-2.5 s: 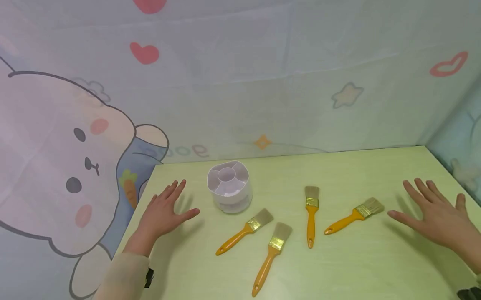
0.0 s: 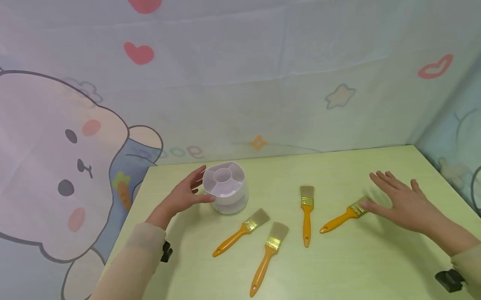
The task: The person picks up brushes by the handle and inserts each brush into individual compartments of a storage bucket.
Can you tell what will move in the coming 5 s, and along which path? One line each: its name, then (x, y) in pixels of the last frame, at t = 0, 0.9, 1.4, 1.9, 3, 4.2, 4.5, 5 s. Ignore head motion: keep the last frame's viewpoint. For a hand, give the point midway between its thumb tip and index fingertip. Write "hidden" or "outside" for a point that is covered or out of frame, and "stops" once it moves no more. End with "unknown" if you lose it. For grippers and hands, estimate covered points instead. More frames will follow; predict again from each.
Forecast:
right hand: (357, 186) (325, 191) (325, 202) (339, 213) (348, 221) (347, 214) stops

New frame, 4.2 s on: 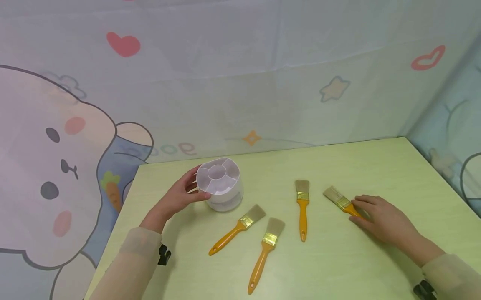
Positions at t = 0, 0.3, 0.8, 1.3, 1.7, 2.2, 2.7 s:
paintbrush with orange handle: (351, 210) (351, 209) (351, 208) (352, 204) (344, 188) (319, 172) (295, 165)
right hand: (342, 207) (343, 207) (343, 207) (346, 204) (338, 189) (315, 173) (292, 167)

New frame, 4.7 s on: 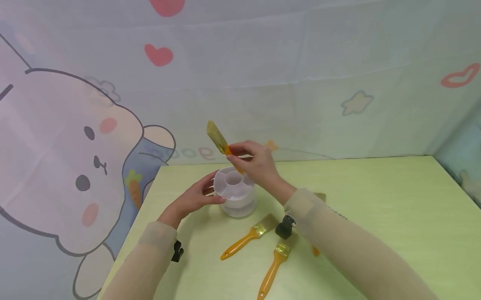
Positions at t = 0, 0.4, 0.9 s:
paintbrush with orange handle: (228, 152) (224, 157) (225, 165)
right hand: (228, 154) (224, 160) (226, 167)

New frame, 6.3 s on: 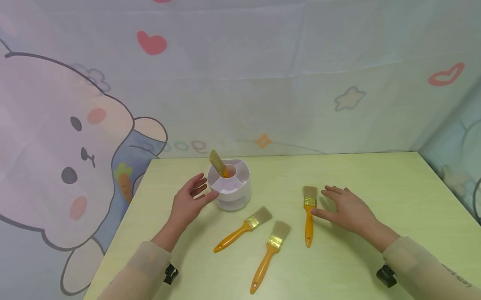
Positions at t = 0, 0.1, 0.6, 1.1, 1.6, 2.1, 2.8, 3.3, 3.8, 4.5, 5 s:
paintbrush with orange handle: (310, 212) (310, 212) (310, 212) (310, 212) (310, 213) (308, 212) (306, 212) (305, 210) (306, 210) (305, 208) (303, 204)
right hand: (311, 199) (311, 199) (311, 203) (309, 205) (306, 209) (302, 208) (302, 208) (303, 208) (303, 207) (303, 206) (301, 202)

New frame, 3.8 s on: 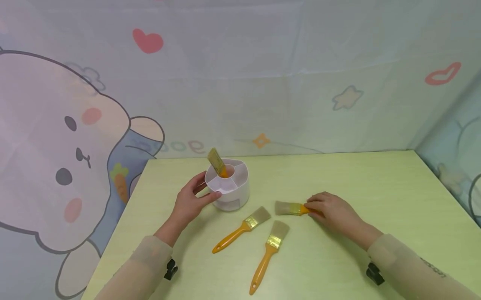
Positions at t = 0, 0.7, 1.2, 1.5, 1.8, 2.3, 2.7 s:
paintbrush with orange handle: (304, 209) (304, 208) (302, 203) (301, 197) (299, 188) (286, 173) (270, 156)
right hand: (301, 207) (301, 206) (300, 202) (300, 197) (297, 190) (283, 175) (268, 160)

